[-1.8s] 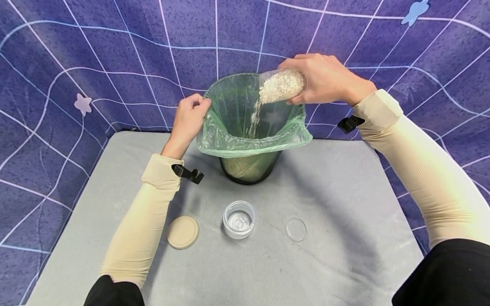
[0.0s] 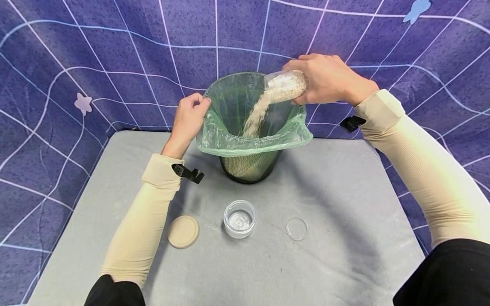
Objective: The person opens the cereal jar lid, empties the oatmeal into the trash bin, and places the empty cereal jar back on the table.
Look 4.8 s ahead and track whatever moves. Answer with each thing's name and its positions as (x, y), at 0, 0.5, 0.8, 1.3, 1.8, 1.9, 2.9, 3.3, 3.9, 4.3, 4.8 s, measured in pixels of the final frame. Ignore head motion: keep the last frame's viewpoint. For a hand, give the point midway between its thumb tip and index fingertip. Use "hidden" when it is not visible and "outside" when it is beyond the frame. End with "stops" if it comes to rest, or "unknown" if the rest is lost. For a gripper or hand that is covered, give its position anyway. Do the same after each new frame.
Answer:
clear plastic cereal jar: (286, 86) (286, 85) (285, 85) (285, 87) (285, 88) (285, 88) (280, 93) (279, 91) (273, 89) stops
right hand: (283, 88) (284, 86) (284, 86) (283, 88) (284, 88) (283, 89) (280, 92) (277, 92) (272, 90) stops

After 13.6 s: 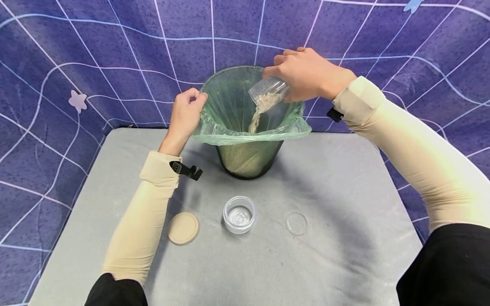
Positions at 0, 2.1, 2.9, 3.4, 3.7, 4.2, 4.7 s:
clear plastic cereal jar: (269, 93) hidden (257, 95) (260, 100) (261, 91) (332, 71) (341, 170)

